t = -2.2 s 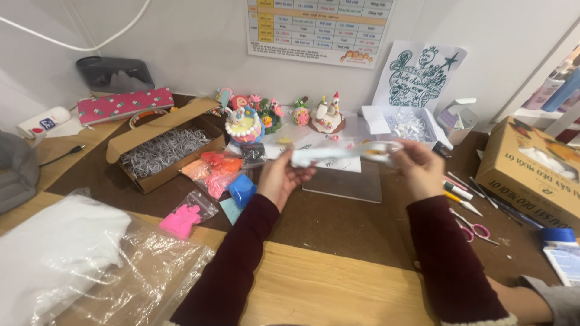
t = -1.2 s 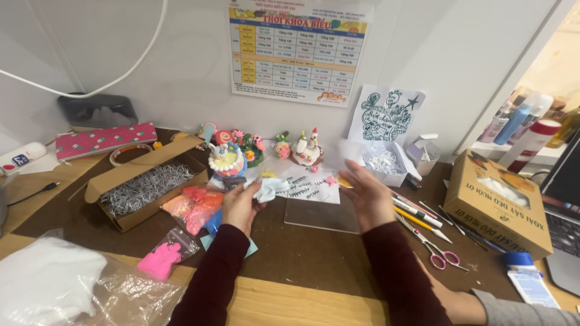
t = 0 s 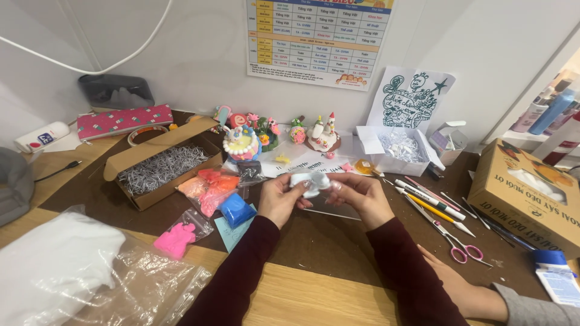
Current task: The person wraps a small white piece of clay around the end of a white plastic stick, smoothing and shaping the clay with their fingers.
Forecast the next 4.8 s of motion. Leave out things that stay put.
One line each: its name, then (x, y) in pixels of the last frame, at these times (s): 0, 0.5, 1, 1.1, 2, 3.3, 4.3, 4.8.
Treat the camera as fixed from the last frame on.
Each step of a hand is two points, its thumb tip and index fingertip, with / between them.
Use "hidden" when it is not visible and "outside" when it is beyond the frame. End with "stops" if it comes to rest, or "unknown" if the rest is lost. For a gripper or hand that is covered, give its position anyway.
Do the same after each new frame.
pale blue-white piece of clay: (313, 182) (317, 191) (315, 191) (316, 184) (311, 185) (324, 202) stops
left hand: (308, 185)/(309, 181) (317, 186)/(319, 187) (316, 192)/(314, 193) (302, 180)/(302, 182) (304, 181)/(300, 173) (323, 197)/(323, 190) (317, 186)/(322, 184) (318, 189)/(320, 190)
right hand: (331, 188)/(327, 178) (314, 211)/(319, 174) (326, 198)/(325, 193) (336, 191)/(333, 185) (349, 196)/(340, 170) (331, 184)/(328, 202) (329, 189)/(324, 186) (328, 193)/(324, 191)

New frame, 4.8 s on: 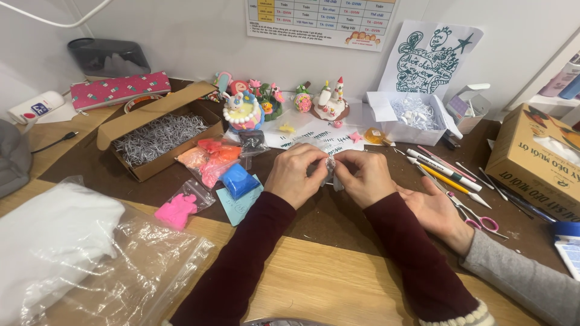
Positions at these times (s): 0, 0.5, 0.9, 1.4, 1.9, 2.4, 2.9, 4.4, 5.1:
pale blue-white piece of clay: (333, 172) (332, 174) (332, 173) (301, 192) (302, 193) (306, 186) (316, 176) (313, 194) (327, 188)
left hand: (325, 158)/(327, 159) (325, 160)/(327, 162) (326, 161)/(329, 161) (316, 149)/(318, 148) (315, 153)/(319, 153) (315, 153)/(320, 152) (312, 150)/(321, 153) (325, 154)/(321, 153) (322, 155)/(328, 160)
right hand: (336, 163)/(331, 161) (334, 165)/(329, 164) (336, 167)/(330, 164) (321, 156)/(312, 151) (327, 158)/(319, 157) (327, 156)/(318, 154) (322, 157)/(317, 157) (335, 169)/(324, 167) (353, 162)/(347, 161)

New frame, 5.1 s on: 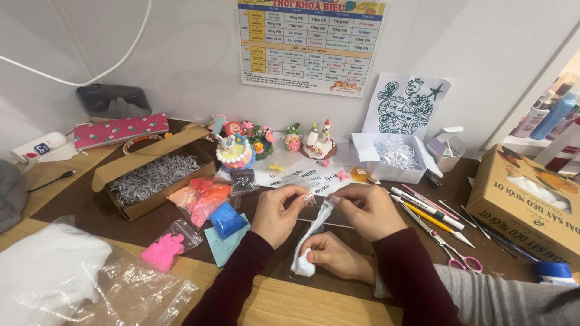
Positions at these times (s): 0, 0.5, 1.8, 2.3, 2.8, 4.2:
pale blue-white piece of clay: (313, 228) (313, 233) (305, 234) (288, 203) (314, 196) (336, 203)
left hand: (306, 197)/(312, 201) (312, 202)/(318, 210) (304, 230)/(301, 216) (285, 180)/(283, 177) (300, 190)/(299, 186) (305, 194)/(313, 196)
right hand: (337, 203)/(332, 201) (322, 209)/(317, 188) (410, 153)/(401, 141) (303, 233)/(304, 188) (324, 214)/(323, 213) (335, 220)/(340, 192)

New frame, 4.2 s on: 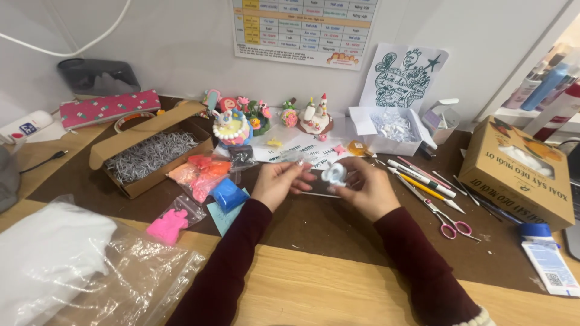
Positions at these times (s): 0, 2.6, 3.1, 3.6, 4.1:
pale blue-white piece of clay: (333, 175) (303, 188) (308, 186) (297, 182) (294, 175)
left hand: (304, 167)/(312, 168) (314, 172)/(314, 182) (311, 157)/(325, 179) (290, 151)/(309, 165) (285, 146)/(308, 156)
right hand: (333, 192)/(337, 165) outside (438, 150)/(413, 172) (313, 171)/(297, 162) (297, 185)/(290, 175)

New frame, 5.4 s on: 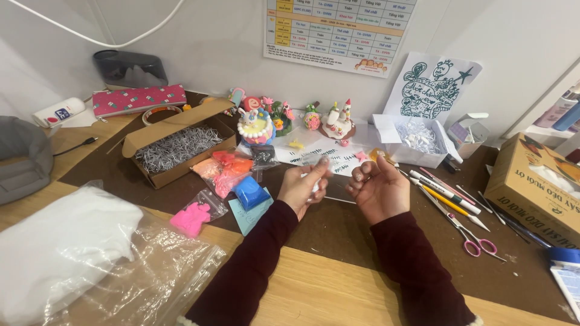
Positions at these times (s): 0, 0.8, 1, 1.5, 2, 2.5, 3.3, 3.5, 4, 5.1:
pale blue-white piece of clay: (314, 188) (342, 181) (342, 182) (336, 169) (341, 165) (336, 176) (339, 167) (340, 167) (330, 177) (340, 173)
left hand: (327, 163)/(331, 174) (343, 176)/(346, 184) (349, 178)/(345, 187) (322, 165)/(320, 169) (319, 159)/(322, 165) (342, 175)/(341, 177) (310, 163)/(311, 159) (317, 166)/(315, 161) (324, 171)/(322, 166) (320, 168)/(318, 164)
right hand: (381, 157)/(366, 170) (332, 192)/(339, 175) (334, 191)/(342, 176) (349, 171)/(348, 167) (368, 156)/(361, 171) (335, 187)/(344, 162) (370, 170)/(369, 162) (367, 171)/(363, 157) (338, 187)/(339, 186) (349, 175)/(346, 190)

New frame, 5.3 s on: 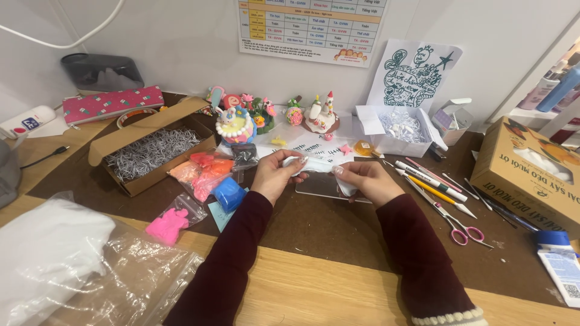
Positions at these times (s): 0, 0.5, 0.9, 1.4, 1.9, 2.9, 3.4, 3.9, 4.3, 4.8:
pale blue-white piece of clay: (324, 168) (325, 172) (325, 170) (333, 178) (331, 172) (321, 170) (315, 175) (320, 173) (320, 161) (328, 167)
left hand: (304, 164)/(303, 158) (311, 166)/(312, 162) (303, 164)/(305, 162) (306, 165)/(314, 159) (330, 181)/(329, 174) (307, 151)/(325, 158) (321, 178)/(323, 158) (317, 174)/(319, 165) (300, 163)/(301, 155) (329, 166)/(330, 163)
right hand: (335, 174)/(333, 179) (331, 177)/(333, 187) (334, 176)/(333, 183) (341, 178)/(337, 148) (339, 171)/(342, 149) (322, 178)/(326, 161) (316, 188)/(321, 172) (327, 167)/(325, 175) (338, 167)/(335, 166) (325, 177)/(336, 153)

